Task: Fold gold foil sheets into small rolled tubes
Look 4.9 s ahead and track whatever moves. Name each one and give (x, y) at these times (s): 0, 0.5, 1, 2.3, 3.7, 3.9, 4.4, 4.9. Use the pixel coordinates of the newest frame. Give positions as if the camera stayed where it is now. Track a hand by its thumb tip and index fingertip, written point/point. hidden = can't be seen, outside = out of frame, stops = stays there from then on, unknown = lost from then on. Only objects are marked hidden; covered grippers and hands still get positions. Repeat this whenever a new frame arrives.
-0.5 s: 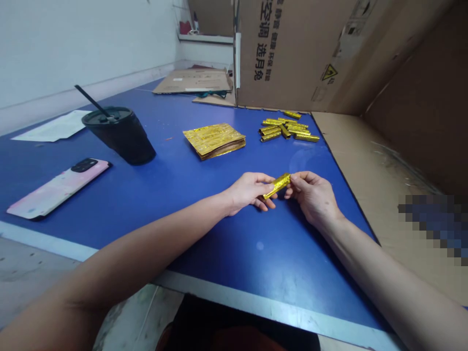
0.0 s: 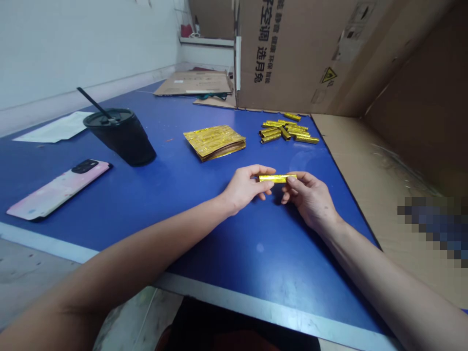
rolled gold foil tube: (276, 178) (278, 180) (276, 181) (278, 213) (280, 196) (276, 198) (275, 192) (274, 194)
left hand: (275, 185)/(276, 173) (276, 183)/(274, 174) (275, 181)/(273, 174) (275, 196)/(273, 182) (278, 196)/(280, 178) (274, 189)/(276, 188) (279, 187)/(280, 189) (277, 186)/(276, 192)
right hand: (287, 178)/(289, 177) (283, 183)/(283, 174) (282, 182)/(280, 178) (274, 192)/(277, 191) (280, 185)/(282, 188) (282, 182)/(282, 184) (282, 181)/(281, 184) (280, 183)/(281, 188)

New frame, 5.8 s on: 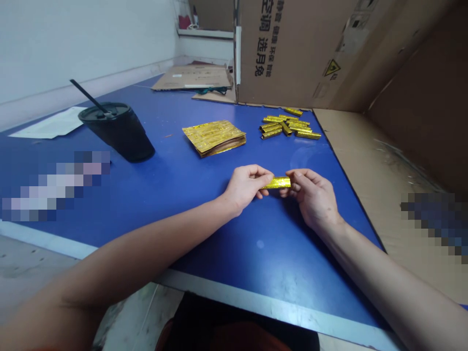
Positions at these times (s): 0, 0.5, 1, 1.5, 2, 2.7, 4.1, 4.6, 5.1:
right hand: (291, 173)/(290, 174) (283, 184)/(283, 179) (282, 180)/(282, 180) (282, 179)/(282, 181) (279, 181)/(279, 184) (281, 180)/(282, 183) (284, 177)/(284, 180) (283, 179)/(283, 180) (280, 182)/(281, 180)

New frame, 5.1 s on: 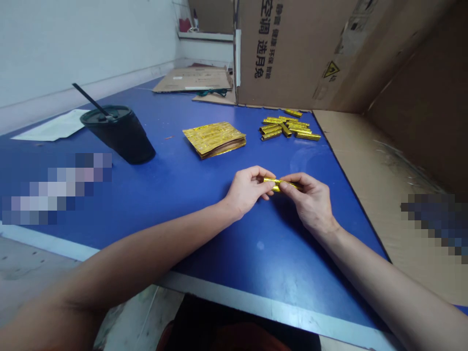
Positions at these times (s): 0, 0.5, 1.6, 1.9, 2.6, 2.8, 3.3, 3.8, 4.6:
left hand: (276, 184)/(275, 179) (272, 178)/(272, 177) (271, 182)/(271, 177) (271, 181)/(271, 177) (274, 180)/(273, 181) (273, 179)/(272, 180) (266, 169)/(265, 175) (269, 180)/(273, 175) (271, 178)/(271, 176)
right hand: (280, 184)/(281, 182) (282, 181)/(281, 181) (281, 181)/(282, 177) (281, 181)/(281, 177) (280, 182)/(279, 181) (281, 180)/(280, 181) (286, 176)/(285, 178) stops

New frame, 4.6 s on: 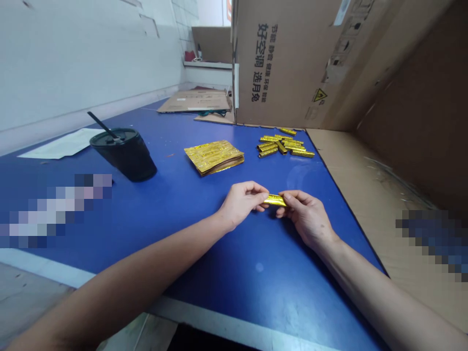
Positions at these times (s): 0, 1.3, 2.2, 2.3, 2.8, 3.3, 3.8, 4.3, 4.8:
rolled gold foil tube: (274, 200) (283, 182) (243, 133) stops
gold foil sheet with tan backing: hidden hidden hidden hidden (213, 156) (259, 143) (264, 197) (274, 199) (271, 203)
left hand: (269, 196)/(269, 193) (258, 185)/(257, 189) (260, 191)/(262, 193) (260, 191)/(262, 194) (255, 186)/(255, 194) (261, 190)/(262, 193) (282, 231)/(280, 221) (264, 208)/(270, 209) (253, 199)/(252, 196)
right hand: (283, 195)/(281, 195) (284, 191)/(286, 195) (272, 159)/(274, 157) (262, 161)/(264, 157) (229, 164)/(229, 160) (270, 161)/(268, 166) (283, 217)/(280, 226) (297, 215)/(291, 215) (289, 201)/(295, 207)

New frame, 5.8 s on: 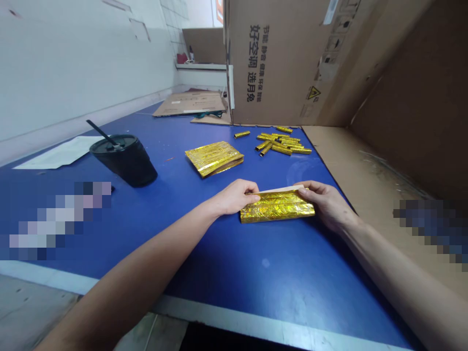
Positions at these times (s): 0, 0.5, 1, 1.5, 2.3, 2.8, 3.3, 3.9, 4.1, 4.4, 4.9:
left hand: (259, 198)/(256, 203) (258, 187)/(256, 191) (256, 187)/(260, 191) (258, 191)/(260, 194) (310, 264)/(295, 215) (303, 252)/(294, 211) (293, 243)/(277, 201) (330, 226)/(304, 189) (301, 222)/(287, 189) (269, 235)/(262, 199) (276, 258)/(272, 209)
right hand: (297, 190)/(294, 190) (300, 185)/(305, 196) (302, 184)/(305, 195) (301, 185)/(302, 193) (297, 189)/(297, 195) (262, 230)/(258, 201) (274, 214)/(276, 191) (278, 219)/(273, 196) (277, 217)/(274, 192) (279, 208)/(279, 188) (257, 228)/(255, 197)

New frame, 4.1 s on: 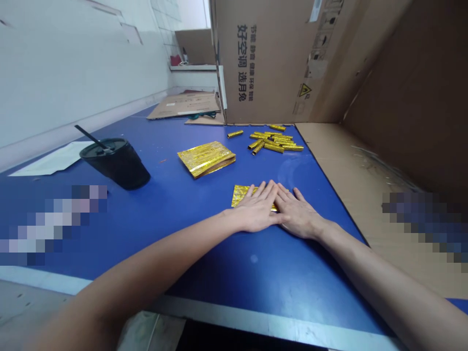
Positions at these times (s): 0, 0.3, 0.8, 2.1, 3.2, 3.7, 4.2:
left hand: (290, 218)/(278, 186) (260, 233)/(254, 197) (266, 255)/(263, 207) (279, 219)/(265, 187) (263, 222)/(252, 189) (322, 228)/(303, 193) (268, 225)/(259, 192)
right hand: (269, 214)/(267, 190) (270, 205)/(271, 186) (247, 226)/(246, 196) (270, 204)/(275, 185) (263, 214)/(274, 190) unknown

